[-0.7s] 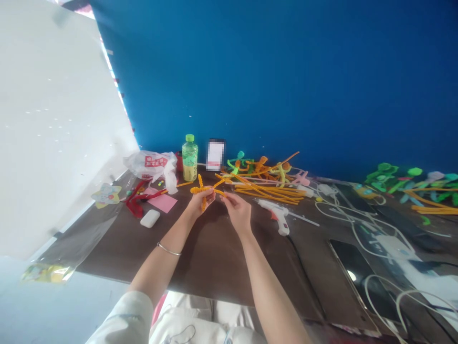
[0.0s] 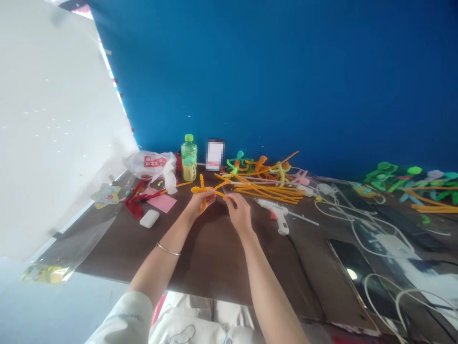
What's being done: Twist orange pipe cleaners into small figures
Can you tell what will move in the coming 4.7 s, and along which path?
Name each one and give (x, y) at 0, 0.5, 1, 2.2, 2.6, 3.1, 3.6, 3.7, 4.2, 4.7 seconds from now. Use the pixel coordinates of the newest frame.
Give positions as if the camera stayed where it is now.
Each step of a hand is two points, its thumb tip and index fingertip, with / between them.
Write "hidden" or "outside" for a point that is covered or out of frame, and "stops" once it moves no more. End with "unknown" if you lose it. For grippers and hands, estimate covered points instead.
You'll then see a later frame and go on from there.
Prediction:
right hand: (226, 198)/(224, 199) (230, 193)/(230, 200) (226, 197)/(232, 205) (230, 195)/(227, 196) (225, 199)/(225, 202) (226, 206)/(226, 208) (230, 194)/(228, 201) (232, 193)/(229, 197) (229, 194)/(227, 203) (224, 196)/(223, 196)

